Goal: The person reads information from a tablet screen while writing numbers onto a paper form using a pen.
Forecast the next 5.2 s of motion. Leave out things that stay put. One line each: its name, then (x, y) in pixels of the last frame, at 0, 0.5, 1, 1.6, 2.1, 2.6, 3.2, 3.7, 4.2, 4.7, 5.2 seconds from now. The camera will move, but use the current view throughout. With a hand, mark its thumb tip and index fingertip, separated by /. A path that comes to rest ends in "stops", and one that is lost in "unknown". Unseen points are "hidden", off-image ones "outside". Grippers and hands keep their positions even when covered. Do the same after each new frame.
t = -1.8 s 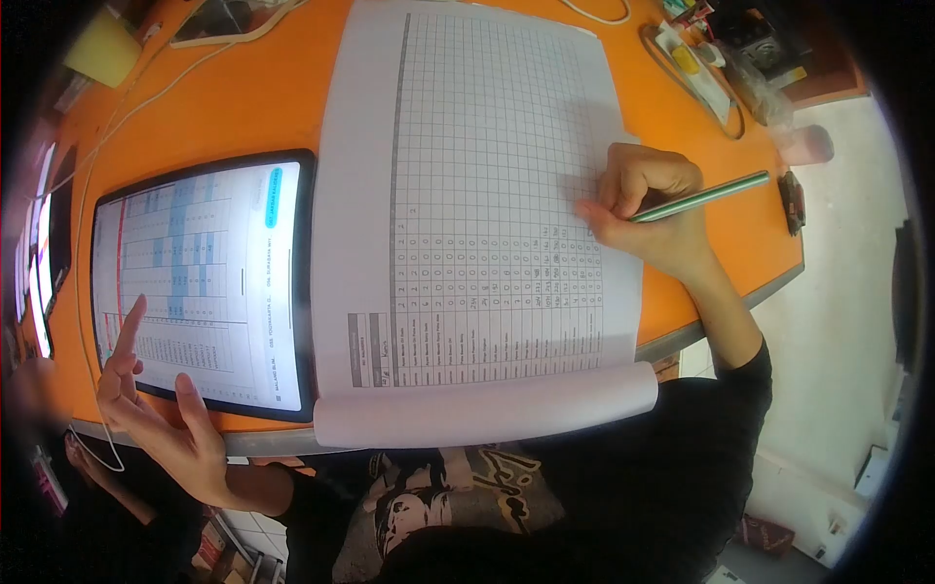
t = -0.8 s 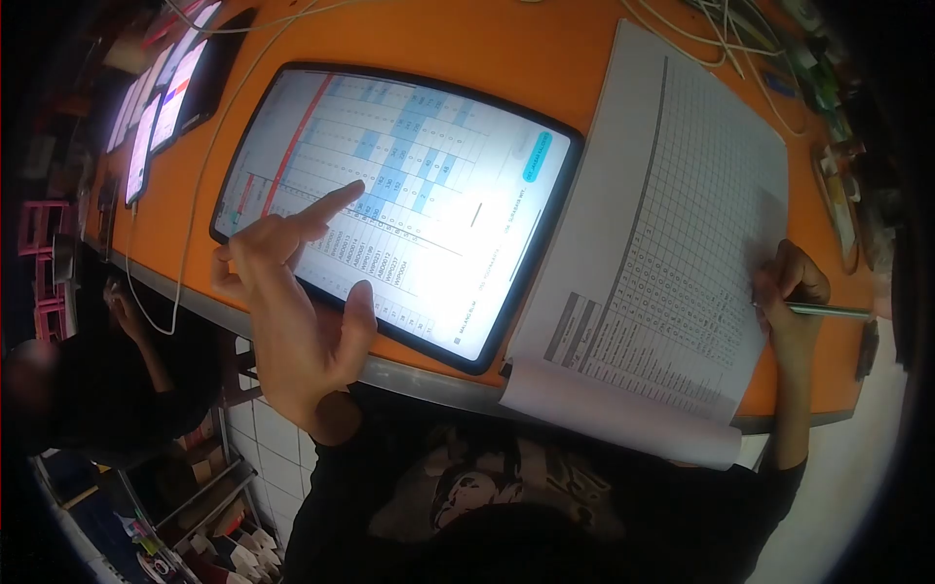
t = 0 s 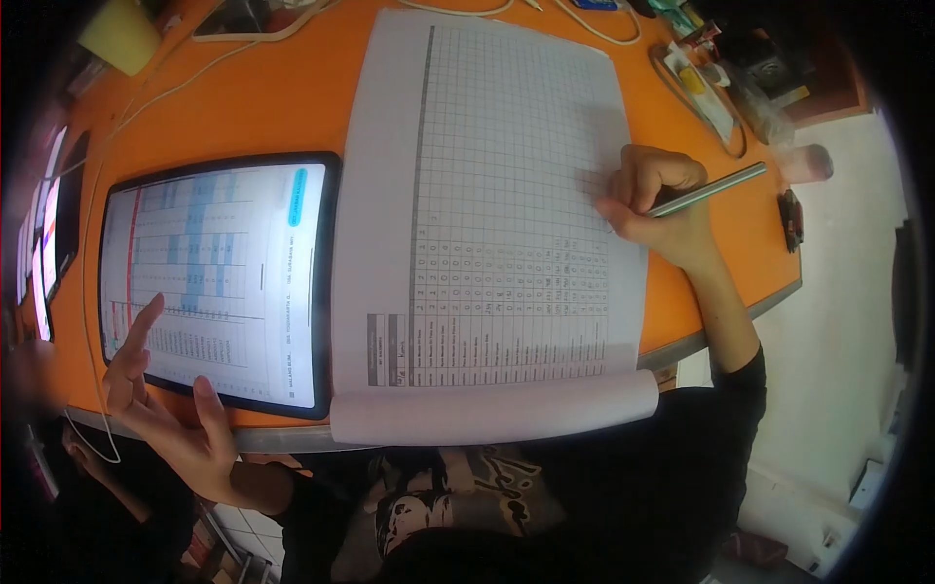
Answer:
green striped pen: (697, 194) (693, 198) (696, 198) (698, 201) (686, 201) (688, 202) (669, 194) (683, 200) (679, 199) (669, 195) (669, 194)
right hand: (599, 210)/(654, 215) (597, 215)/(652, 217) (603, 208)/(655, 212) (592, 207)/(651, 217) (585, 206)/(640, 216) (592, 197)/(643, 212) (565, 200)/(613, 194) (575, 208)/(631, 216) (566, 207)/(626, 217) stops

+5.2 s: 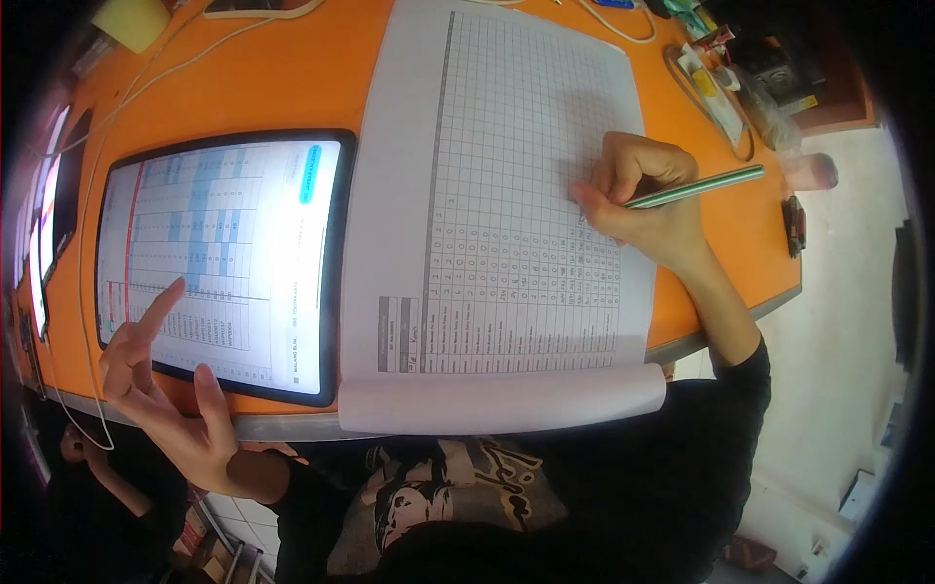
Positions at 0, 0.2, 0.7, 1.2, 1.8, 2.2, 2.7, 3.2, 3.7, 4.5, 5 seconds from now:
green striped pen: (682, 191) (686, 190) (686, 192) (673, 209) (678, 199) (683, 190) (678, 190) (676, 184) (678, 183) (674, 183) (635, 170)
left hand: (196, 360)/(150, 338) (197, 361)/(150, 338) (201, 359)/(150, 334) (202, 354)/(144, 336) (198, 359)/(139, 338) (200, 357)/(137, 334) (200, 356)/(144, 339) (202, 356)/(145, 337) (203, 353)/(145, 336) (196, 357)/(125, 338) (196, 352)/(124, 338)
right hand: (580, 200)/(636, 206) (582, 194)/(638, 204) (580, 187)/(637, 204) (562, 199)/(609, 195) (565, 209)/(619, 207) (570, 204)/(629, 211) (567, 202)/(623, 209) (570, 194)/(625, 205) (570, 191)/(624, 201) (573, 170)/(620, 182) (526, 169)/(566, 169)

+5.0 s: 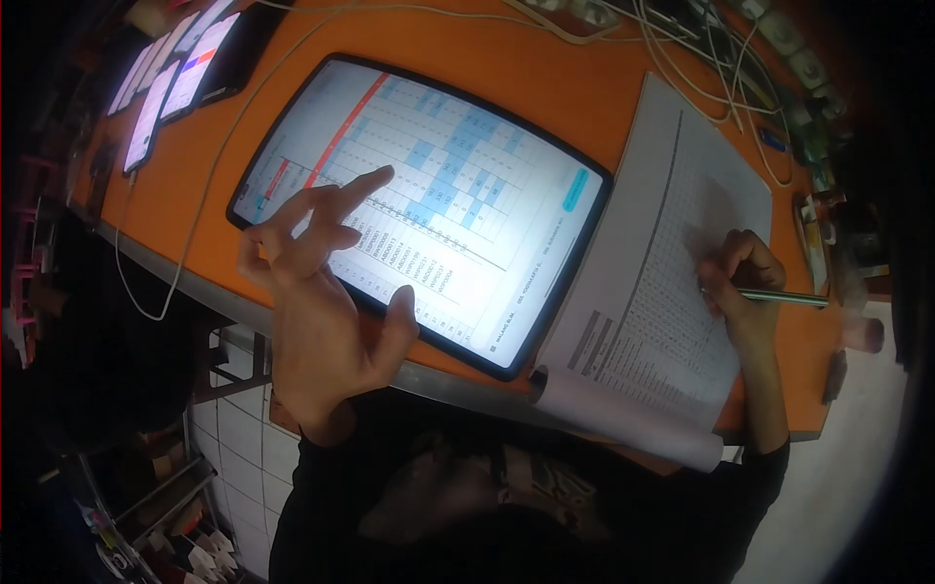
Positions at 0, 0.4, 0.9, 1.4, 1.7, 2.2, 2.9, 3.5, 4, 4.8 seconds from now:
green striped pen: (768, 295) (775, 301) (792, 286) (784, 297) (778, 298) (775, 301) (779, 295) (772, 293) (785, 271) (779, 277)
left hand: (399, 280)/(348, 225) (393, 282)/(358, 233) (395, 279)/(374, 234) (403, 277)/(373, 236) (404, 277)/(369, 234) (390, 287)/(367, 235) (404, 282)/(379, 236) (405, 281)/(372, 234) (401, 287)/(367, 230) (395, 288)/(363, 223)
right hand: (704, 264)/(730, 277) (702, 271)/(731, 281) (725, 267)/(759, 289) (716, 279)/(749, 302) (707, 278)/(742, 303) (705, 275)/(740, 304) (708, 269)/(743, 293) (704, 276)/(740, 296) (745, 241)/(764, 267) (730, 243)/(753, 264)

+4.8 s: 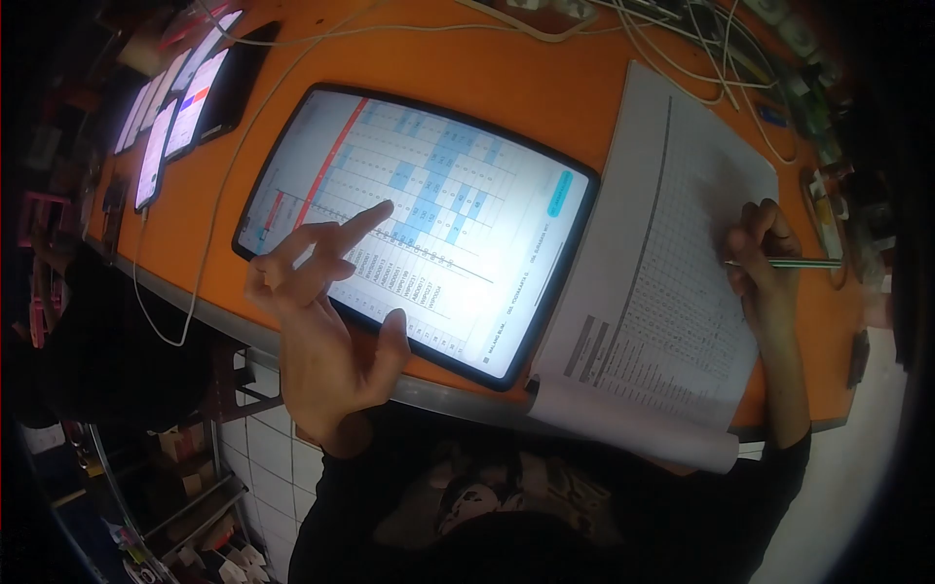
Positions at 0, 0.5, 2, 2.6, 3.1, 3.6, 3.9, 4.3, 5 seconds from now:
green striped pen: (786, 263) (796, 274) (792, 283) (791, 283) (795, 288) stops
left hand: (388, 307)/(343, 250) (391, 304)/(350, 249) (390, 302)/(356, 258) stops
right hand: (732, 230)/(757, 251) (727, 249)/(759, 251) (721, 268)/(759, 285) (723, 259)/(759, 281) (727, 269)/(762, 291) (727, 270)/(763, 292) (727, 272)/(765, 291) (728, 268)/(765, 288) (734, 267)/(767, 289)

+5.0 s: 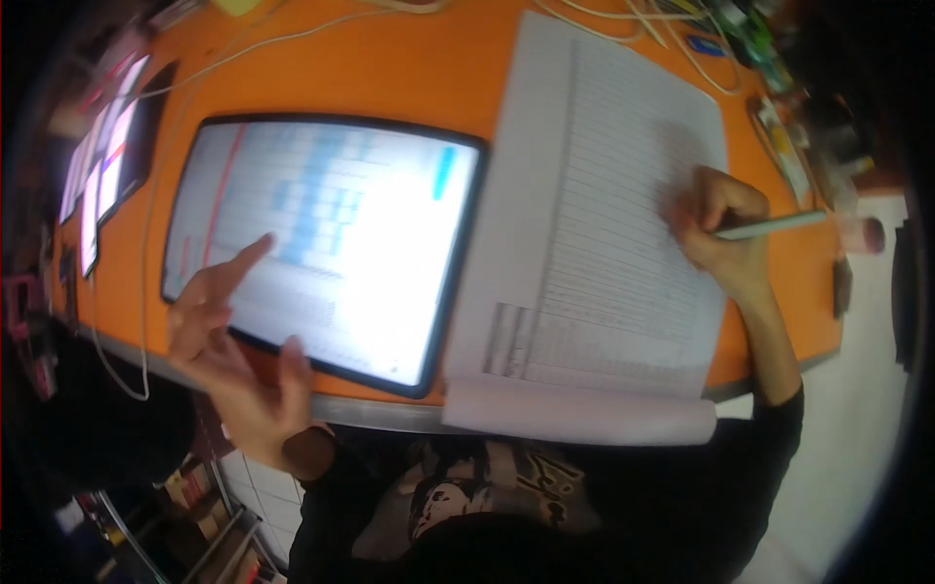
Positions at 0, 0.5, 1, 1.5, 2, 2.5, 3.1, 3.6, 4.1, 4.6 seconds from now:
green striped pen: (761, 228) (760, 251) (764, 234) (759, 232) (756, 232) (762, 234) (765, 216) (768, 215) (782, 224) (776, 239)
right hand: (678, 216)/(723, 235) (670, 235)/(712, 239) (677, 227)/(724, 246) (672, 226)/(719, 246) (672, 228)/(717, 243) (674, 229)/(722, 244) (689, 193)/(723, 202) (691, 193)/(726, 198) (707, 209)/(748, 226) (700, 230)/(740, 245)

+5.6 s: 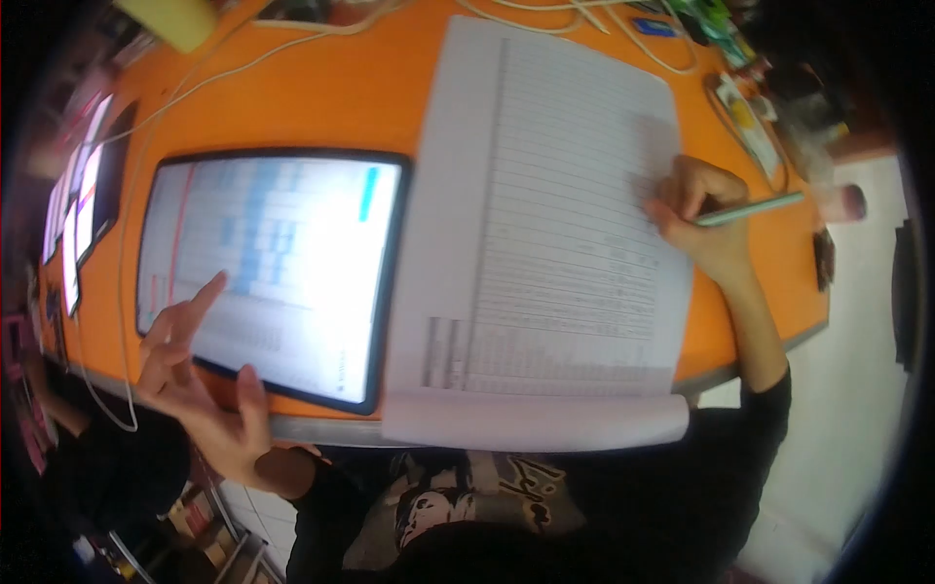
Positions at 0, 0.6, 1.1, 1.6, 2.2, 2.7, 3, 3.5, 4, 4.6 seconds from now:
left hand: (243, 360)/(188, 340) (135, 415)/(109, 436) (161, 434)/(152, 446) (164, 442)/(182, 453) (138, 440)/(108, 458) (152, 447)/(156, 458) (145, 461)/(121, 449) (147, 446)/(122, 430) (152, 456)/(190, 430) (144, 421)/(153, 411)

